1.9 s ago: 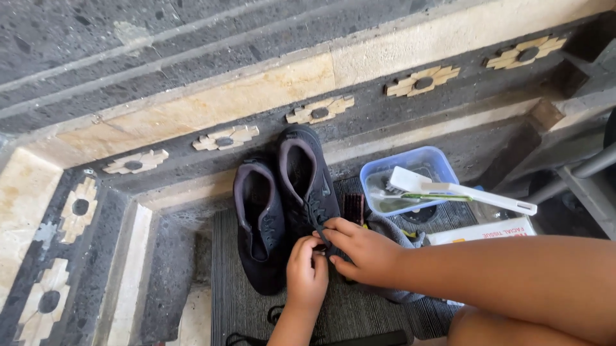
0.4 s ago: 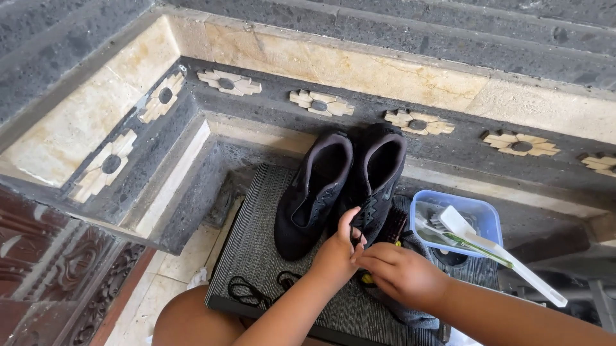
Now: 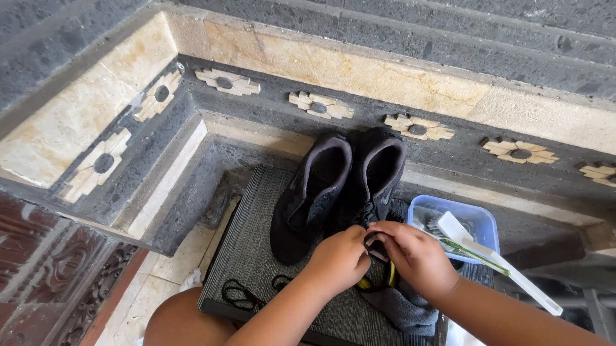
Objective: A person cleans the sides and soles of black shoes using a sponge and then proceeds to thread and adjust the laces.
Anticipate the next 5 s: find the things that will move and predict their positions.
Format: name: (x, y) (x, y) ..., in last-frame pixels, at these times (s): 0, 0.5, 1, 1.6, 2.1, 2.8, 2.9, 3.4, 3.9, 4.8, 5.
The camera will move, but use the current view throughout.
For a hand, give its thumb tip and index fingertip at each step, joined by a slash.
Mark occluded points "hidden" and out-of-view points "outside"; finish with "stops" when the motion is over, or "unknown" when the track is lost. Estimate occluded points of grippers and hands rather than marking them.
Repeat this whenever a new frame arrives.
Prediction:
black shoelace: (371, 236) (367, 233) (369, 231) (375, 228) (376, 212) (356, 205) (360, 200) (363, 204) (371, 218) (374, 219) (379, 217)
left hand: (363, 255)/(374, 240) (366, 248)/(352, 252) (370, 241)/(358, 243) (371, 228)/(372, 226) (357, 225)/(355, 217) (338, 175)/(345, 181) (346, 165)/(349, 171) (350, 162)/(352, 173) (373, 224)/(365, 237) (373, 227)/(372, 225) (386, 223)/(383, 223)
right hand: (385, 241)/(374, 229) (382, 233)/(376, 228) (372, 249)/(376, 244) (374, 234)/(380, 233) (409, 213)/(400, 222) (366, 243)/(376, 246) (366, 245)/(376, 247) (369, 249)/(383, 252) (380, 238)/(384, 236) (382, 227)/(378, 212) (377, 232)/(373, 217)

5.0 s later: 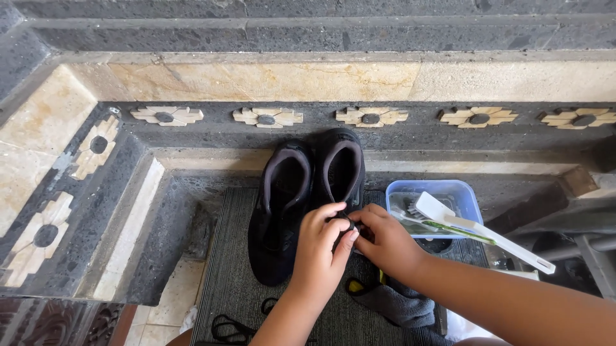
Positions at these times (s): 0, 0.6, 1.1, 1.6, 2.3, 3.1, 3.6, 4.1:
black shoelace: (348, 221) (337, 206) (349, 211) (345, 213) (336, 213) (350, 212) (346, 215) (339, 217)
left hand: (352, 230)/(349, 229) (328, 206)/(319, 193) (351, 224)/(349, 208) (341, 220)/(343, 217) (337, 215)/(337, 210) (346, 222)/(351, 214) (339, 223)/(342, 216) (326, 220)/(328, 217)
right hand: (353, 235)/(347, 220) (353, 216)/(345, 214) (359, 210)/(357, 207) (363, 220)/(339, 201) (347, 224)/(344, 216) (354, 215)/(354, 203) (353, 221)/(345, 209) (351, 212)/(350, 214)

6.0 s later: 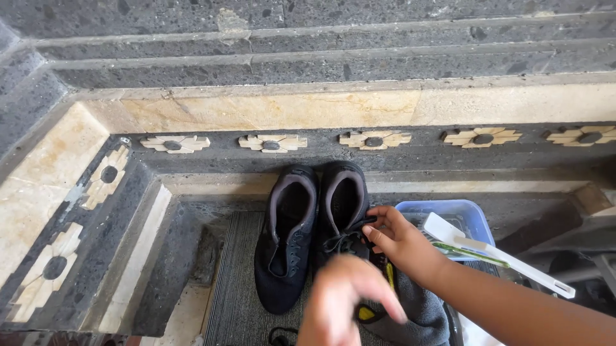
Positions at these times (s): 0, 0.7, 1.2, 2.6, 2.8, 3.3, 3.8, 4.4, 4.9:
black shoelace: (346, 238) (348, 242) (358, 246) (349, 242) (351, 241) (355, 247) (354, 250) (348, 254) (346, 257)
left hand: (347, 295)/(371, 272) (352, 257)/(330, 245) (352, 278)/(344, 285) (346, 248)/(342, 226) (345, 246)/(338, 233) (340, 251)/(346, 237) (338, 262)/(342, 261) (324, 278)/(337, 270) (350, 266)/(337, 242)
right hand: (367, 230)/(367, 217) (361, 242)/(363, 230) (384, 243)/(382, 233) (364, 253)/(344, 228) (370, 249)/(349, 228) (376, 249)/(371, 257) (361, 256)/(374, 269) (366, 267)/(377, 265) (362, 265)/(369, 262)

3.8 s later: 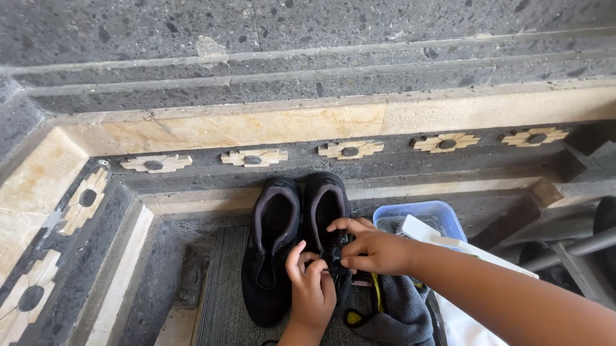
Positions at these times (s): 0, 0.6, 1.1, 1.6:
left hand: (322, 270)/(325, 269) (308, 287)/(321, 279) (333, 274)/(320, 251) (323, 247)/(323, 247)
right hand: (343, 262)/(356, 274) (348, 273)/(359, 270) (345, 271)/(351, 268) (342, 256)/(339, 228)

